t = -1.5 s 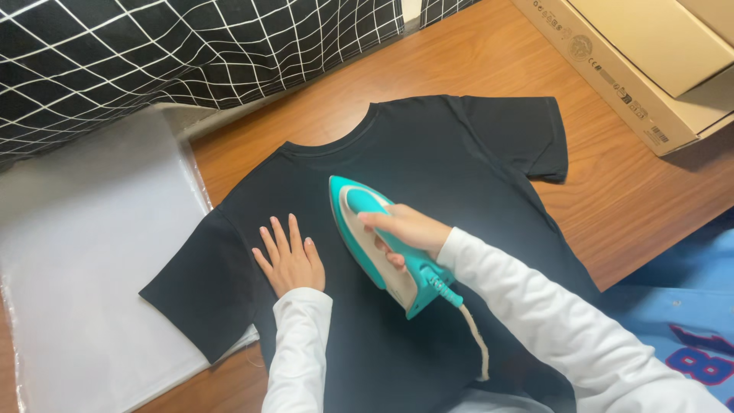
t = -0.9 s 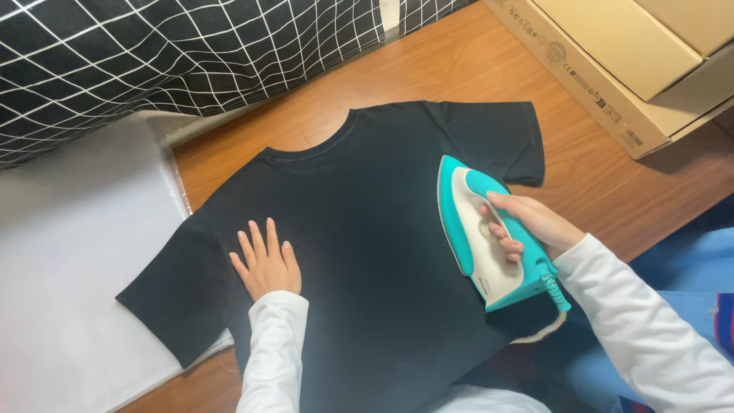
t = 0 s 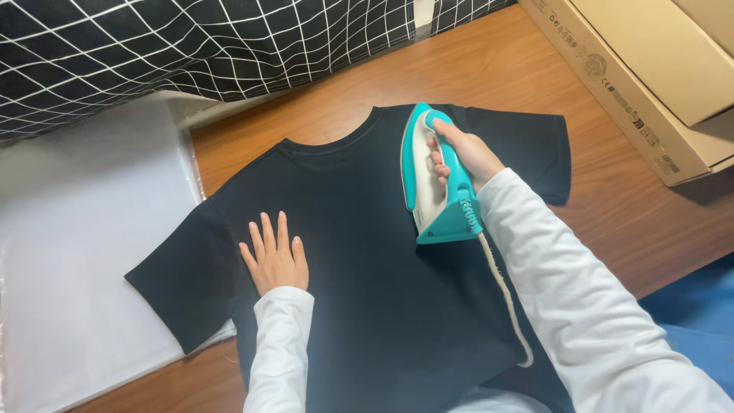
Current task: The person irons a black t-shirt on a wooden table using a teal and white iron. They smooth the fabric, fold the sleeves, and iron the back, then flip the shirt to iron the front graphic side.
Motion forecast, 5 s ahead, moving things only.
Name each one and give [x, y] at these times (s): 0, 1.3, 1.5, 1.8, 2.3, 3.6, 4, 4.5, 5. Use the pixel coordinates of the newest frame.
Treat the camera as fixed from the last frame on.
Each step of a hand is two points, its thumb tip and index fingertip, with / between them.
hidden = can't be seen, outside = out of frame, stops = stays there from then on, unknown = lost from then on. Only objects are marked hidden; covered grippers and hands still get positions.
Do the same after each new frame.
teal and white iron: [437, 178] [531, 341] [518, 363] [507, 313] [441, 363] outside outside [280, 403] [371, 350]
left hand: [296, 239]/[282, 215] [298, 241]/[284, 214] [298, 241]/[285, 215] [300, 243]/[288, 219] [302, 250]/[291, 223] [244, 278]/[238, 247] [240, 276]/[236, 246] [242, 265]/[240, 244] [287, 257]/[276, 230]
right hand: [432, 123]/[428, 144] [526, 332]/[519, 345] [527, 388]/[547, 389] [507, 286]/[498, 296] [441, 381]/[434, 381] outside outside [248, 396]/[265, 402] [356, 329]/[364, 336]

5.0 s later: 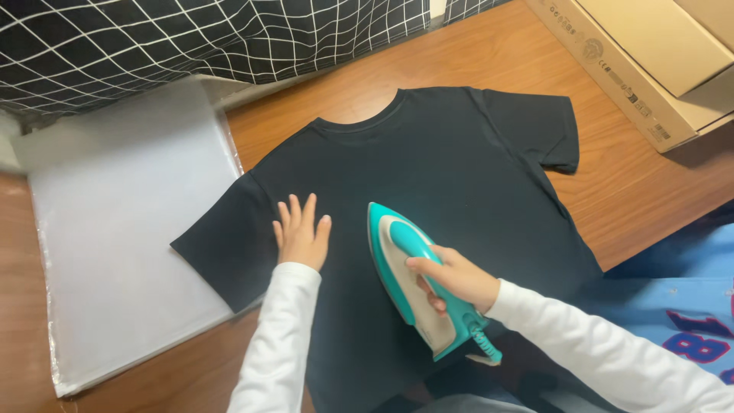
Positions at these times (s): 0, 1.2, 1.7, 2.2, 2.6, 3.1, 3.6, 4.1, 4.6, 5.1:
teal and white iron: [421, 281] [534, 174] [614, 137] [569, 119] [539, 91] [598, 141] [552, 105] [557, 118] [580, 144] [551, 103]
left hand: [326, 217]/[313, 195] [424, 188]/[408, 165] [488, 157]/[478, 131] [488, 134]/[478, 106] stops
right hand: [407, 263]/[412, 271] [524, 142]/[518, 156] [612, 118]/[608, 135] [573, 105]/[566, 123] [532, 67]/[530, 85] [602, 130]/[594, 149] [551, 87]/[543, 106] [556, 96]/[549, 113] [586, 132]/[589, 146] [547, 80]/[560, 97]

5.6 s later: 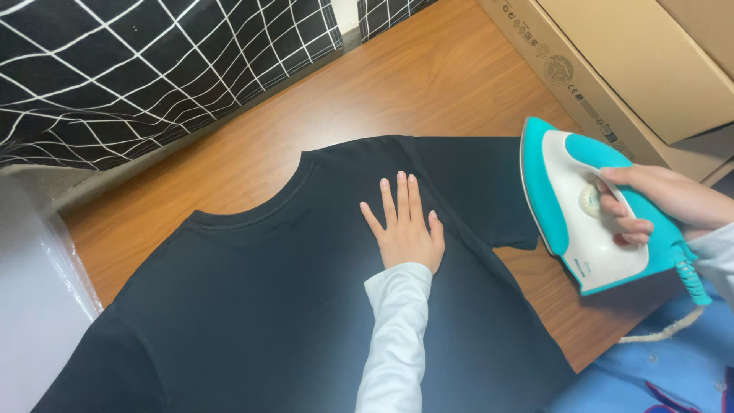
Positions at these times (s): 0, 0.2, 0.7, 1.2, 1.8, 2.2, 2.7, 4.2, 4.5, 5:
teal and white iron: [594, 209] [590, 249] [495, 189] [529, 229] [507, 205] [502, 201] [538, 238] [530, 195] [579, 191] [570, 243]
right hand: [600, 173]/[623, 208] [595, 232]/[622, 247] [490, 162]/[506, 180] [529, 208]/[545, 222] [503, 178]/[498, 199] [495, 171]/[483, 194] [538, 220]/[519, 237] [533, 159]/[515, 177] [590, 147]/[567, 168] [576, 219]/[550, 234]

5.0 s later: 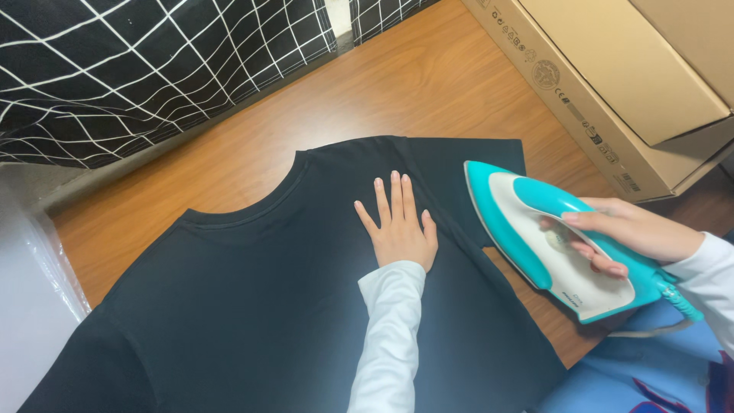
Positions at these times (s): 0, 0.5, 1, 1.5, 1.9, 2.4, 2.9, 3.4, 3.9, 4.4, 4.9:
teal and white iron: [560, 241] [523, 189] [587, 214] [647, 201] [671, 206] [673, 217] [637, 243] stops
black t-shirt: [313, 324] [313, 324] [313, 324] [313, 324] [313, 324] [313, 324] [313, 324] [313, 324] [343, 324] [329, 300] [313, 272]
left hand: [424, 213]/[404, 176] [426, 212]/[405, 175] [426, 214]/[406, 178] [351, 261]/[321, 225] [275, 351]/[236, 328] [261, 377]/[219, 357] [269, 373]/[231, 352] [301, 366]/[272, 339] [245, 379]/[197, 365] [234, 344]/[190, 326] [216, 303]/[173, 285]
right hand: [566, 217]/[541, 232] [522, 153]/[504, 176] [586, 177]/[601, 197] [682, 219]/[699, 241] [699, 226]/[698, 250] [668, 252]/[655, 259] outside [307, 382]/[281, 351] [398, 279]/[389, 243] [388, 248]/[381, 213] [369, 207]/[364, 175]

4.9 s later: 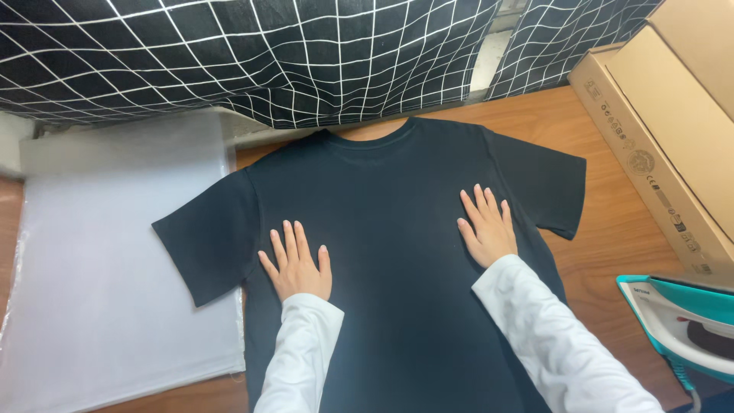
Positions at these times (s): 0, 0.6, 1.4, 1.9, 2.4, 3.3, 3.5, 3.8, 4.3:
teal and white iron: [688, 324] [688, 324] [688, 324] [688, 324] [688, 324] [688, 324] [688, 324] [688, 324] outside
black t-shirt: [390, 262] [395, 272] [399, 288] [402, 272] [399, 259] [393, 269] stops
left hand: [323, 250]/[298, 225] [254, 308]/[234, 310] [246, 287]/[242, 285] [238, 238]/[234, 237] [253, 226]/[224, 216] [299, 246]/[281, 222] stops
right hand: [460, 219]/[462, 194] [538, 264]/[552, 251] [550, 248]/[548, 247] [544, 188]/[543, 193] [527, 181]/[536, 175] [484, 214]/[485, 188] [516, 216]/[527, 190] [719, 296]/outside [716, 337]/outside

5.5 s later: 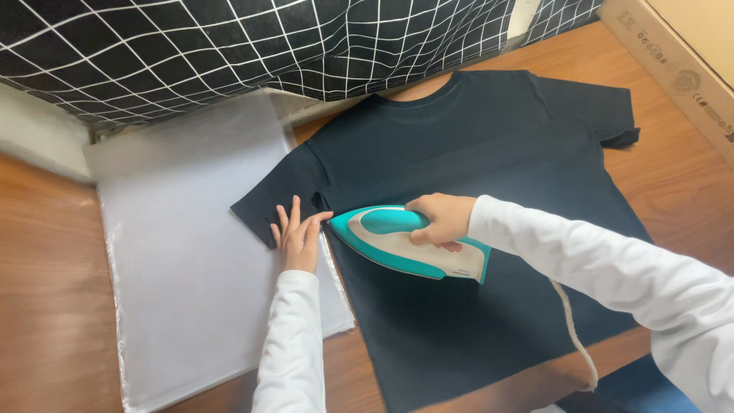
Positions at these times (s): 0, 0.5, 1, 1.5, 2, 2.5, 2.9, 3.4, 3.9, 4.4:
teal and white iron: [411, 242] [430, 278] [459, 336] [418, 243] [420, 265] [446, 319] [450, 329] [408, 242] [427, 270] [459, 330]
left hand: [314, 218]/[331, 212] [332, 232]/[332, 218] [330, 234]/[333, 223] [317, 220]/[327, 211] [331, 230]/[329, 215] [338, 236]/[329, 214] [330, 231]/[330, 217] [313, 219]/[324, 211] [321, 224]/[328, 214] [323, 227]/[326, 214]
right hand: [417, 240]/[417, 236] [444, 289]/[452, 283] [507, 362]/[480, 338] [430, 241]/[432, 239] [432, 265]/[436, 260] [481, 343]/[479, 323] [488, 353]/[481, 329] [411, 238]/[420, 236] [440, 279]/[449, 272] [496, 358]/[493, 339]

